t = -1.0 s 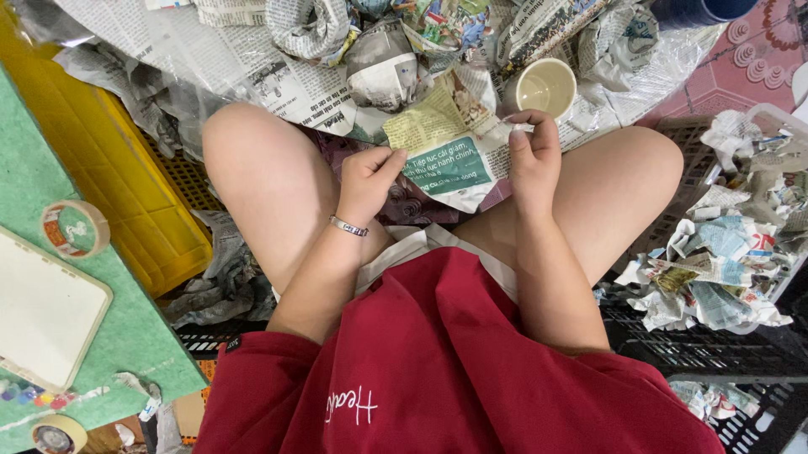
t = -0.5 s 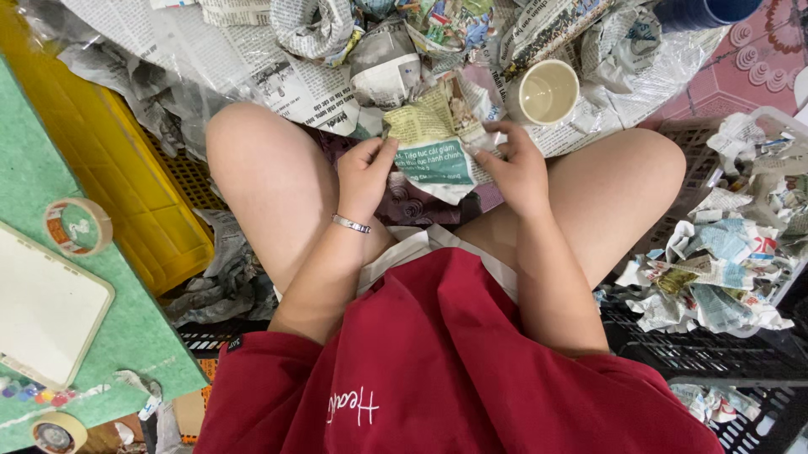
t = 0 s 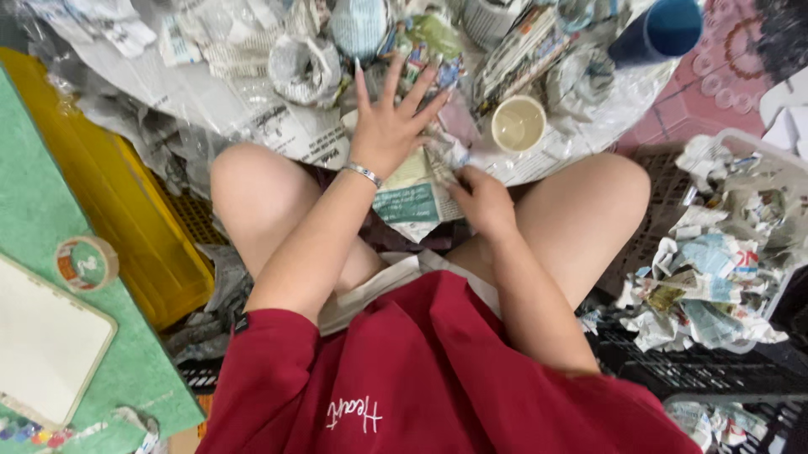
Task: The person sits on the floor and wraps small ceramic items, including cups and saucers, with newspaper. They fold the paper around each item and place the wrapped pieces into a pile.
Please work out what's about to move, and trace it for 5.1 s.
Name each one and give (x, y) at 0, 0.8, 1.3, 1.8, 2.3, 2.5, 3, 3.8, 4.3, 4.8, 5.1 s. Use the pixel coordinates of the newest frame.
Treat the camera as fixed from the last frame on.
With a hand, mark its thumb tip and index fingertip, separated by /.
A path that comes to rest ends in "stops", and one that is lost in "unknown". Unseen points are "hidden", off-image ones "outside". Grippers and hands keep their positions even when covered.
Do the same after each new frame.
cream ribbed ceramic cup: (518, 124) (518, 124) (518, 124) (518, 124) (518, 124) (518, 124) (518, 124) (523, 126) (431, 150) (427, 154) (425, 153)
newspaper sheet with green and yellow print: (410, 189) (413, 189) (415, 186) (417, 176) (424, 143) (424, 151) (419, 134) (416, 99) stops
grey and white newspaper-wrapped bundle: (369, 91) hidden hidden (382, 38) stops
colorful newspaper-wrapped bundle: (427, 50) (434, 5) outside (450, 15) stops
left hand: (429, 137)/(449, 90) (421, 74)/(441, 45) (420, 44)/(436, 16) (441, 139)/(445, 93) (423, 196)/(430, 153) (400, 155)/(405, 150) (427, 84)/(413, 59) (438, 175)/(443, 138) (438, 180)/(423, 120) (429, 186)/(417, 128) (423, 186)/(417, 129)
right hand: (450, 187)/(457, 178) (451, 188)/(459, 184) (452, 188)/(460, 185) (455, 182)/(452, 182) (460, 172)/(450, 186) (451, 178)/(447, 191) (447, 185)/(438, 187) (501, 148)/(528, 150) (439, 175)/(457, 172) (437, 176)/(451, 162) (452, 186)/(480, 140)

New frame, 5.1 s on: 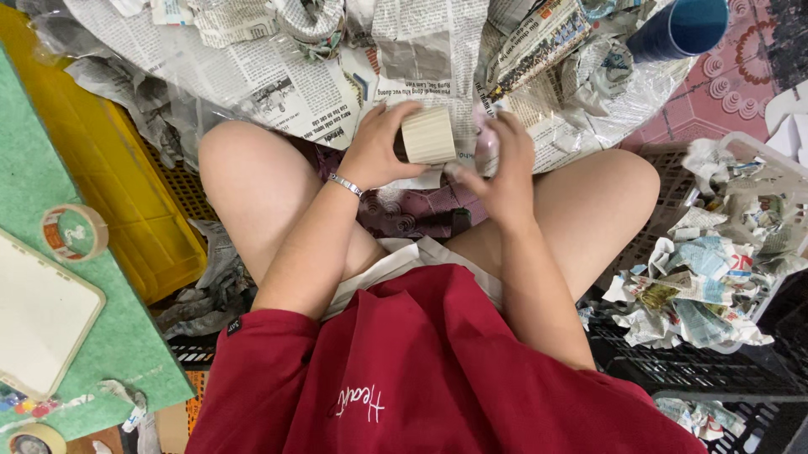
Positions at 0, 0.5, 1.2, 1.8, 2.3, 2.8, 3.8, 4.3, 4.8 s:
cream ribbed ceramic cup: (428, 135) (432, 128) (431, 124) (431, 125) (432, 131) (437, 137) (443, 149) (447, 152) (450, 157)
newspaper sheet with green and yellow print: (427, 73) (428, 76) (428, 71) (424, 64) (441, 72) (447, 74) (449, 99) stops
left hand: (424, 170)/(421, 108) (422, 159)/(421, 98) (427, 151)/(417, 95) (419, 184)/(420, 94) (413, 161)/(434, 113) (424, 169)/(432, 113) (441, 169)/(433, 126) (432, 182)/(453, 133) (440, 187)/(470, 140)
right hand: (454, 171)/(487, 123) (476, 187)/(479, 126) (455, 170)/(454, 155) (441, 154)/(447, 144) (445, 165)/(451, 149) (447, 170)/(455, 161) (462, 151)/(461, 165) (468, 139)/(459, 147) (476, 139)/(467, 159)

